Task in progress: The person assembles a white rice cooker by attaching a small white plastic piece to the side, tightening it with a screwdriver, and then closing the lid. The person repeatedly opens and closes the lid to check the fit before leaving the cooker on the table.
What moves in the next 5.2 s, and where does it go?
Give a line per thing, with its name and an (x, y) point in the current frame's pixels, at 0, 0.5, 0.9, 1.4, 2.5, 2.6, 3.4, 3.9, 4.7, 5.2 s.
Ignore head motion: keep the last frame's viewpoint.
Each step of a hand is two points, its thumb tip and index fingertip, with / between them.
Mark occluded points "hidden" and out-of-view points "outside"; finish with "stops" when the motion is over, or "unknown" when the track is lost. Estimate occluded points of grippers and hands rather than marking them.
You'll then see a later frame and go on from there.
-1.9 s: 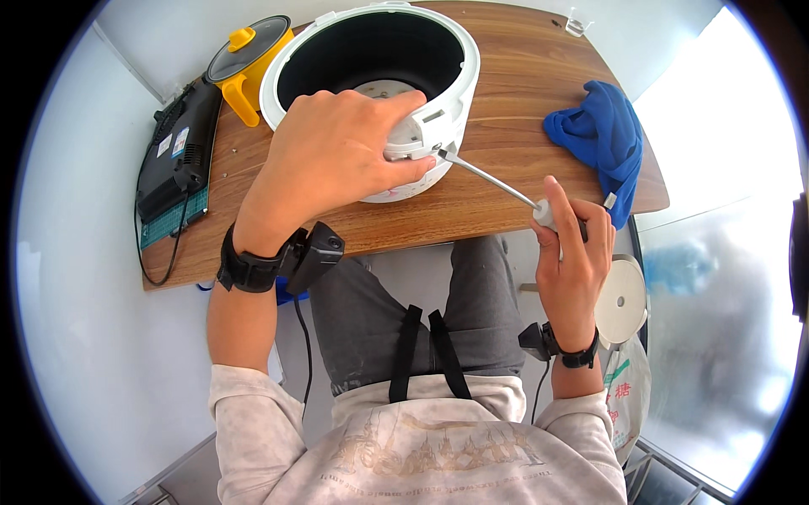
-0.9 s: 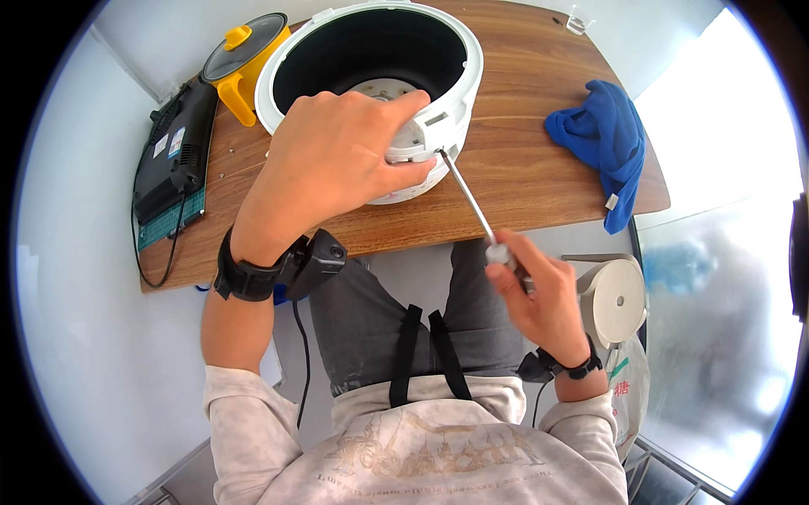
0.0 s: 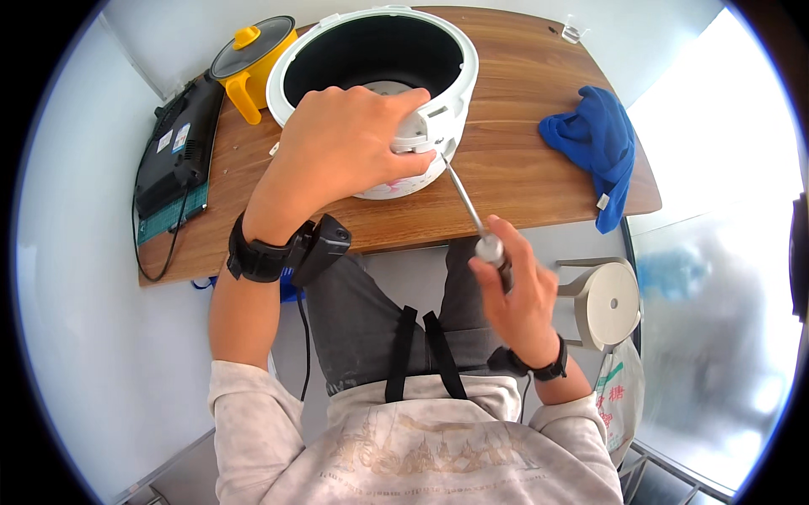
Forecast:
gray-handled screwdriver: (479, 227) (511, 199) (514, 197) (527, 192) (500, 209) (503, 208) (509, 193) (527, 171) (461, 248) (512, 201)
right hand: (477, 261)/(487, 222) (520, 226)/(520, 195) (523, 223)/(523, 193) (557, 227)/(539, 185) (502, 241)/(509, 206) (508, 236)/(514, 203) (519, 224)/(519, 188) (572, 213)/(541, 160) (483, 273)/(437, 258) (520, 227)/(526, 203)

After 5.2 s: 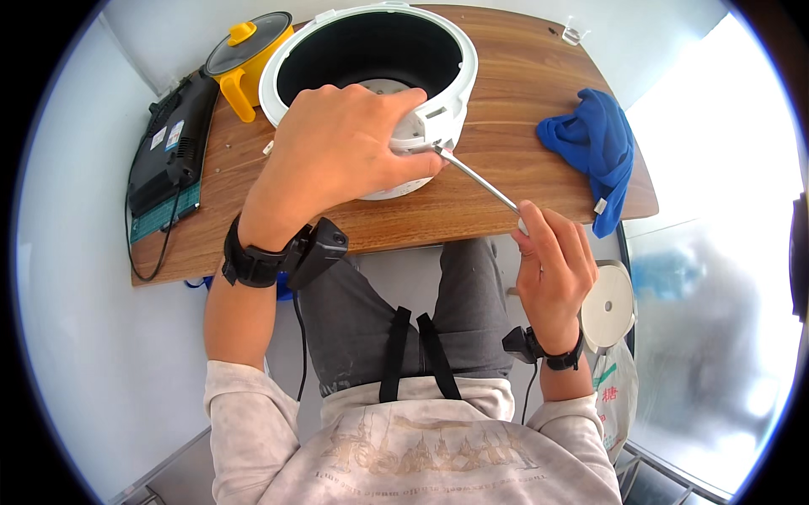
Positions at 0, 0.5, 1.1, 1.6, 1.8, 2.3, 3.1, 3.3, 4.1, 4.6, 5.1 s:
gray-handled screwdriver: (508, 205) (517, 196) (514, 195) (490, 248) (476, 245) (518, 195) (522, 182) (529, 175) (469, 244) (507, 205) (513, 191)
right hand: (516, 230)/(523, 207) (528, 221)/(529, 196) (525, 229)/(524, 194) (522, 246)/(466, 251) (478, 272)/(459, 250) (530, 220)/(528, 190) (559, 217)/(534, 175) (576, 212)/(545, 165) (481, 260)/(441, 243) (513, 236)/(515, 196) (530, 221)/(520, 182)

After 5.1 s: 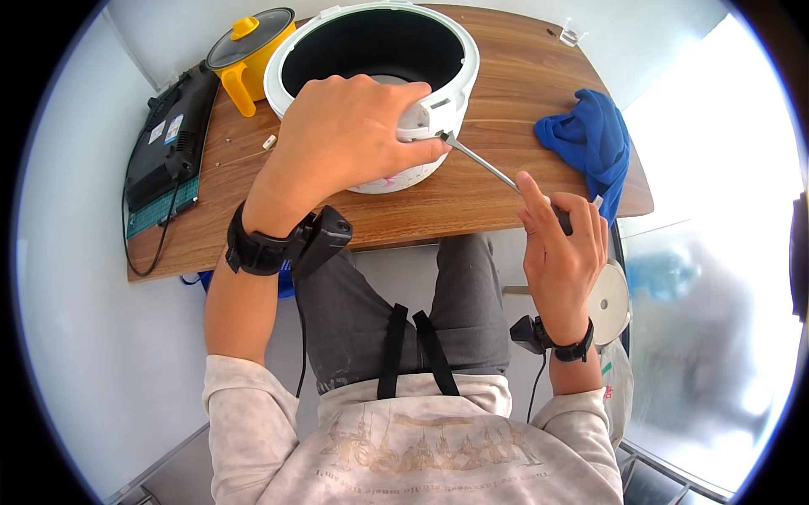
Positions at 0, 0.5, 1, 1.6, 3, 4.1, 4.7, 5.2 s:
gray-handled screwdriver: (513, 186) (517, 185) (518, 172) (469, 231) (523, 232) (523, 150) stops
white rice cooker body: (374, 95) (374, 94) (373, 94) (375, 95) (396, 94) (382, 109) stops
white rice cooker lid: hidden hidden hidden hidden (356, 26) (356, 26) (363, 25) outside
left hand: (436, 153)/(412, 97) (437, 153)/(413, 97) (438, 146)/(416, 100) (427, 144)/(417, 95) (430, 172)/(429, 123) (324, 81)/(334, 60) (340, 64)/(342, 51) (300, 9)/(285, 0)
right hand: (529, 216)/(520, 177) (547, 215)/(525, 173) (551, 203)/(527, 158) (472, 251)/(449, 226) (525, 252)/(517, 233) (525, 173)/(531, 157) (524, 175)/(530, 159) (523, 174)/(526, 147)

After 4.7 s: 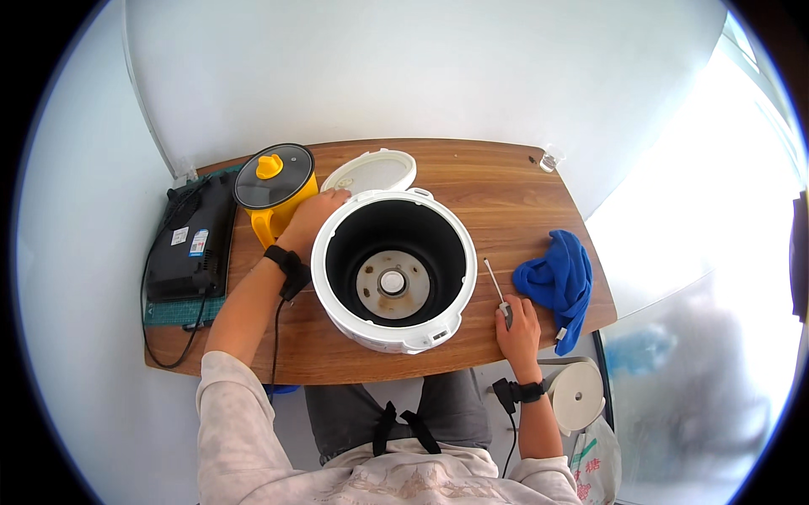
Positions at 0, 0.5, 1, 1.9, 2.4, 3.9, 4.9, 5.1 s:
gray-handled screwdriver: (499, 293) (496, 293) (496, 285) (507, 310) stops
white rice cooker lid: (370, 174) (340, 120) (264, 130) (377, 279) (394, 211) (394, 236) stops
left hand: (352, 216)/(353, 201) (319, 162)/(305, 144) (165, 165)/(195, 150) (268, 223)/(307, 215) (278, 194)/(306, 164) (316, 241)/(314, 201) (316, 244)/(319, 208) (317, 242)/(320, 207)
right hand: (500, 313)/(506, 299) (500, 312)/(503, 290) (495, 307)/(505, 279) (531, 250)/(487, 218) (519, 217)/(495, 190) (465, 246)/(473, 221) (464, 254)/(473, 233) (461, 258)/(471, 238)

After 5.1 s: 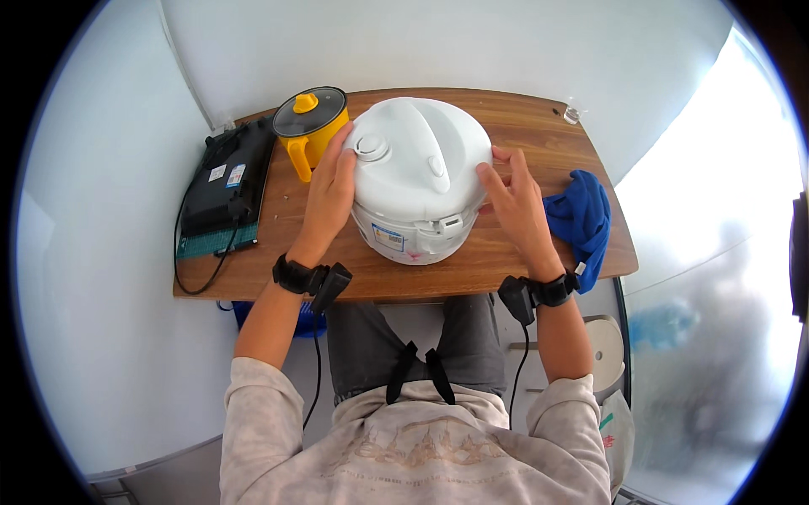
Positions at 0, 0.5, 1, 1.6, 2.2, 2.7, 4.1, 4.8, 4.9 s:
white rice cooker lid: (417, 158) (417, 158) (420, 157) (418, 163) (413, 105) (385, 98) (435, 142) (421, 156) (421, 158)
left hand: (348, 149)/(352, 127) (346, 146)/(353, 125) (344, 145)/(353, 124) (324, 139)/(342, 122) (319, 78)/(328, 68) (284, 124)/(313, 100) (382, 156)/(359, 133) (381, 181)/(349, 162) (379, 183)/(349, 165)
right hand: (478, 169)/(490, 158) (480, 154)/(488, 140) (481, 156)/(493, 138) (477, 165)/(482, 143) (469, 143)/(485, 113) (515, 108)/(537, 82) (493, 97)/(475, 107) (468, 109)/(455, 120) (465, 110)/(454, 121)

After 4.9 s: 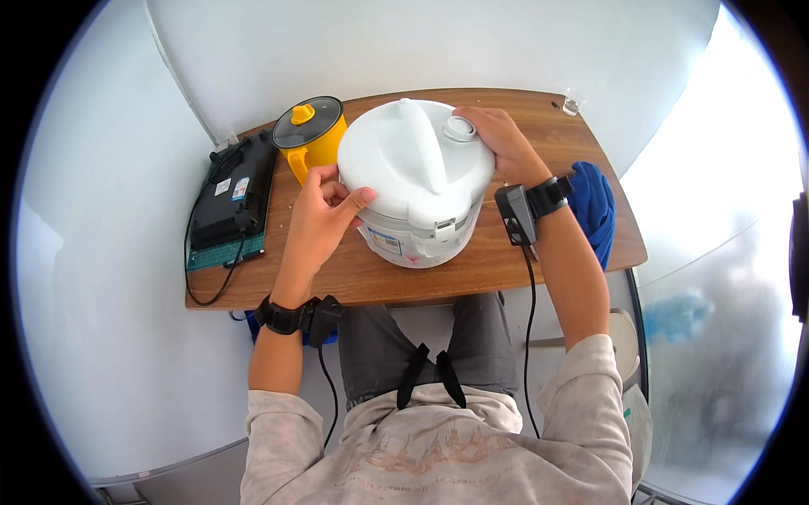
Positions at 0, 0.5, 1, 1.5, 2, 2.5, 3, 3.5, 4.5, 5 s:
white rice cooker body: (417, 237) (417, 237) (417, 237) (416, 240) (415, 240) (419, 236) (415, 233) (423, 230) (436, 223) (454, 227)
left hand: (374, 188)/(346, 172) (373, 196)/(345, 175) (371, 198)/(342, 176) (390, 233)/(349, 164) (387, 237)/(351, 173) (369, 217)/(350, 163) (354, 130)/(348, 128) (354, 127)/(354, 126) (347, 115)/(339, 115) (373, 226)/(349, 170)
right hand: (457, 110)/(447, 122) (453, 108)/(445, 116) (453, 104)/(446, 105) (453, 109)/(447, 108) (466, 111)/(448, 109) (473, 115)/(459, 110) (447, 102)/(434, 116) (456, 106)/(439, 116) (470, 112)/(453, 113) (520, 144)/(490, 138)

